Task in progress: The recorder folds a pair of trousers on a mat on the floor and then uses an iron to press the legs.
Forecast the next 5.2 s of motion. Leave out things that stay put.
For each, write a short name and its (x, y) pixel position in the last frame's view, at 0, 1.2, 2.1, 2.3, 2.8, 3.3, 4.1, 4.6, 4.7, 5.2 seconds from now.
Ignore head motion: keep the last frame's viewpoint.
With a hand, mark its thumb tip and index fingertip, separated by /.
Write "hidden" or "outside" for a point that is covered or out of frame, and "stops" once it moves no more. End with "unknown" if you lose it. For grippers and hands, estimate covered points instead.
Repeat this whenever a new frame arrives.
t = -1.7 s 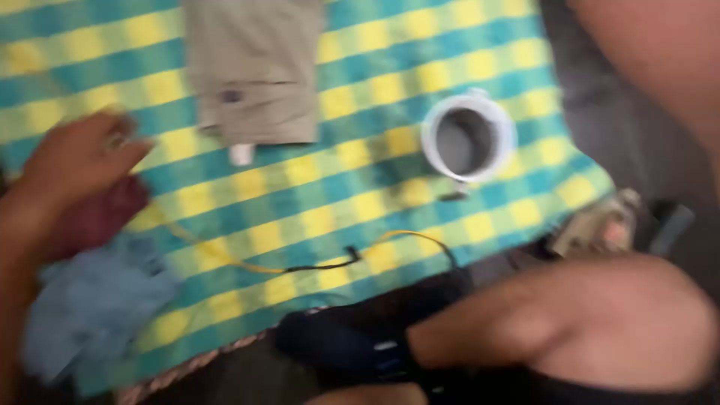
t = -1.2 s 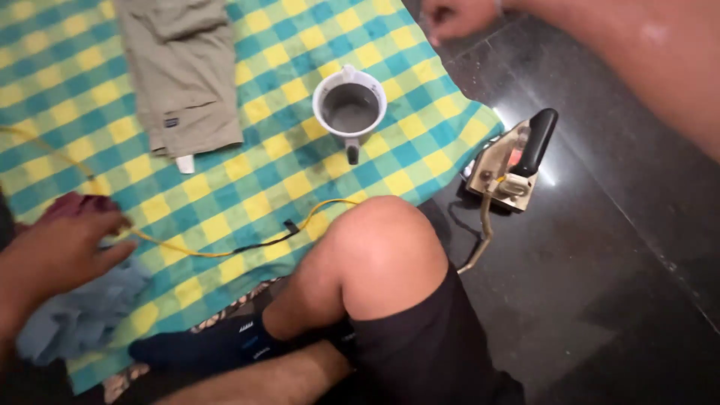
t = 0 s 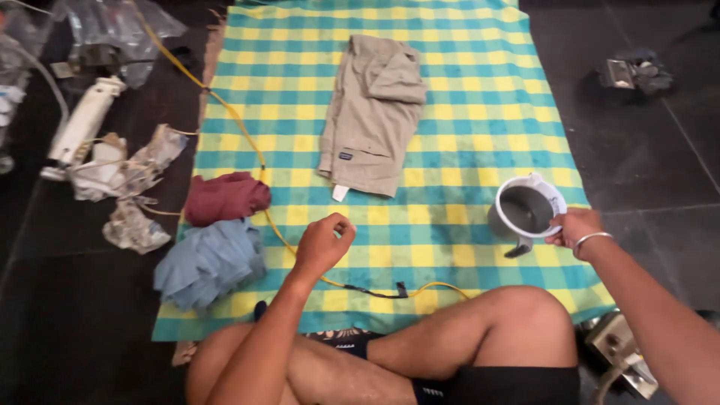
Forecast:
khaki trousers: (374, 115) (374, 115) (364, 107) (366, 137) (374, 188) (370, 187) (362, 186) stops
grey mug with white rim: (525, 211) (594, 228) stops
left hand: (354, 228)/(348, 228) (346, 233)/(338, 233) (348, 218)/(340, 215) (338, 206)/(313, 198) (357, 248)/(334, 225) (356, 246)/(338, 232) (356, 244)/(355, 238) (369, 234)/(353, 232) (369, 231)/(349, 223) (350, 227)/(357, 228)

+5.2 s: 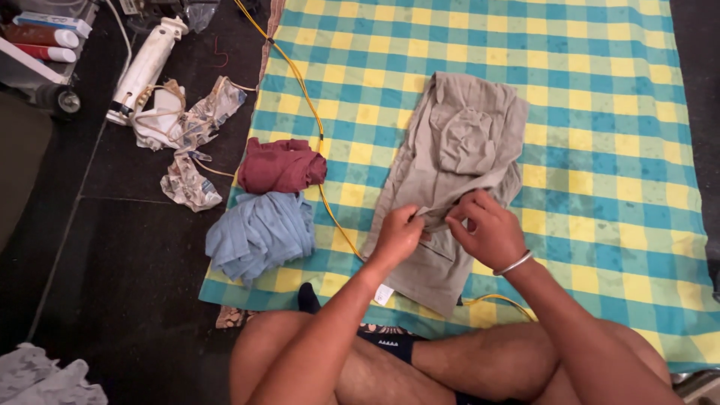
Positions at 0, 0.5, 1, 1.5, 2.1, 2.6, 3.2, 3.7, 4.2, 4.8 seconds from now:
khaki trousers: (453, 182) (453, 182) (459, 184) (466, 177) (475, 183) (472, 196) (468, 203) (468, 203) (445, 213) (446, 210)
left hand: (421, 218)/(428, 220) (427, 219)/(429, 219) (437, 230)/(422, 228) (424, 236)/(419, 227) (431, 241)/(433, 235) (432, 235)/(421, 234) (445, 259)/(440, 252) (438, 232)/(429, 233) (455, 252)/(443, 251) (440, 235)/(433, 237)
right hand: (450, 221)/(455, 217) (452, 226)/(460, 208) (458, 221)/(460, 218) (461, 239)/(462, 234) (495, 222)/(498, 219) (499, 226)/(509, 225) (491, 221)/(501, 209) (503, 267)/(491, 245) (468, 199)/(480, 190) (462, 209)/(473, 202)

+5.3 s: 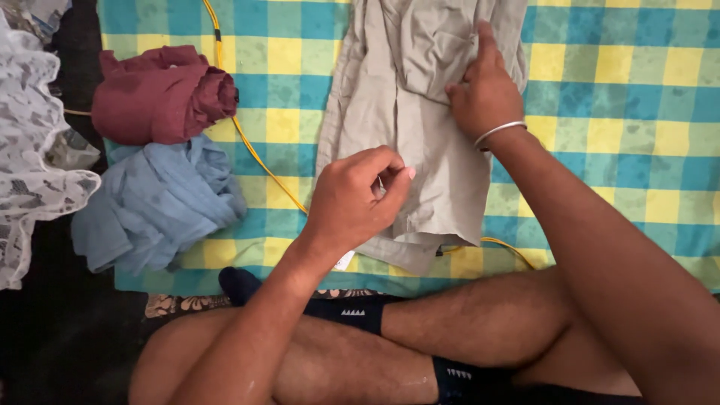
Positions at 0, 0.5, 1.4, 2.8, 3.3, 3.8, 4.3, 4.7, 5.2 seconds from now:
khaki trousers: (419, 101) (410, 113) (439, 100) (430, 101) (428, 106) (431, 96) (436, 97) (433, 103) (432, 107)
left hand: (411, 171)/(398, 175) (383, 148)/(369, 146) (386, 186)/(397, 163) (353, 129)/(374, 141) (404, 173)/(391, 155) (384, 195)/(383, 156) (368, 154)/(391, 144) (382, 172)/(408, 151) (408, 194)/(380, 186)
right hand: (452, 88)/(474, 33) (430, 106)/(426, 95) (437, 178)/(449, 162) (392, 222)/(403, 186) (421, 195)/(416, 186) (473, 154)/(466, 151) (444, 151)/(438, 150) (439, 147)/(452, 156) (424, 200)/(436, 197)

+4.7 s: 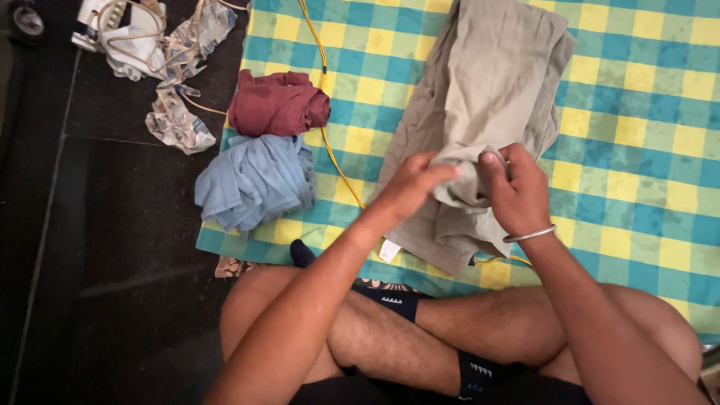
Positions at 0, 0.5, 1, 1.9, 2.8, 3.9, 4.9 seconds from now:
khaki trousers: (486, 124) (487, 120) (483, 118) (476, 118) (474, 116) (475, 119) (472, 121)
left hand: (448, 162)/(464, 157) (462, 183)/(444, 173) (444, 179)/(425, 162) (409, 151)/(417, 139) (408, 171)/(407, 175) (406, 207)/(405, 200) (437, 239)/(440, 209)
right hand: (487, 156)/(494, 166) (476, 183)/(484, 182) (469, 180)/(480, 183) (486, 180)/(482, 172) (448, 224)/(441, 203) (447, 243)/(440, 226) (449, 240)/(452, 230)

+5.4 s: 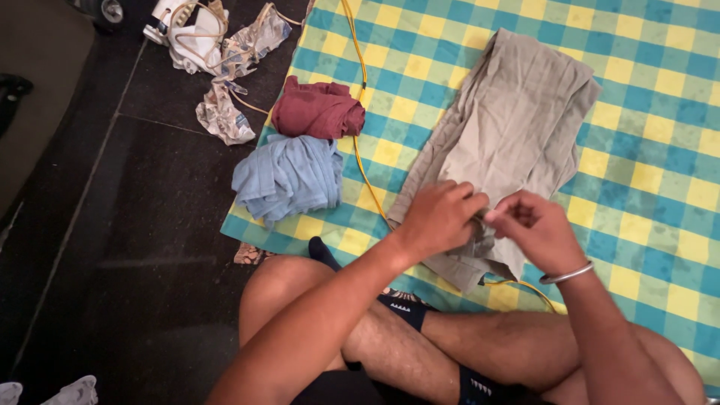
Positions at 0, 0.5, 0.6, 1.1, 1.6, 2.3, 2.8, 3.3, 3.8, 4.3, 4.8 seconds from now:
left hand: (474, 223)/(482, 206) (475, 198)/(478, 182) (479, 205)/(484, 187) (479, 211)/(485, 187) (501, 218)/(476, 218) (492, 240)/(471, 237) (479, 262)/(444, 258) (470, 246)/(454, 239) (463, 237)/(470, 212) stops
right hand: (496, 219)/(499, 217) (511, 201)/(509, 166) (513, 197)/(510, 167) (530, 192)/(522, 176) (529, 193)/(522, 176) (605, 173)/(600, 161) (565, 145)/(576, 129) (558, 155)/(573, 142) (566, 183)/(579, 171) (629, 171)/(571, 161) (554, 190)/(545, 182)

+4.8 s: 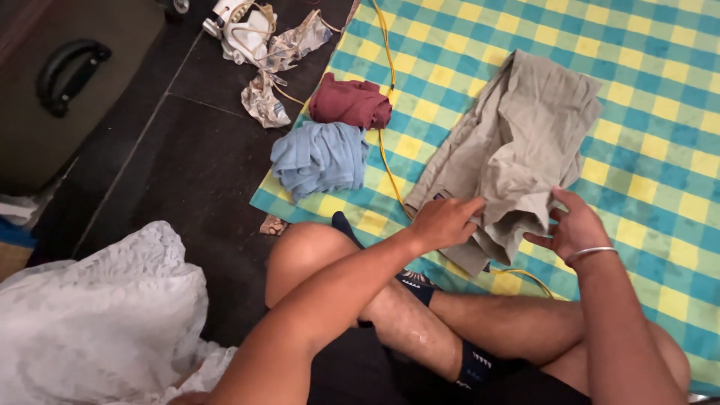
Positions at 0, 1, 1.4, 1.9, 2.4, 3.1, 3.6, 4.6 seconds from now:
left hand: (472, 223)/(481, 207) (472, 212)/(463, 210) (473, 211)/(467, 203) (472, 201)/(461, 203) (473, 201)/(458, 204) (465, 199)/(468, 181) (460, 235)/(466, 216) (475, 184)/(465, 173)
right hand: (552, 194)/(544, 191) (536, 207)/(540, 185) (531, 211)/(539, 197) (567, 207)/(566, 167) (522, 209)/(555, 172) (517, 248)/(532, 231) (528, 255)/(535, 248) (546, 242)/(548, 250)

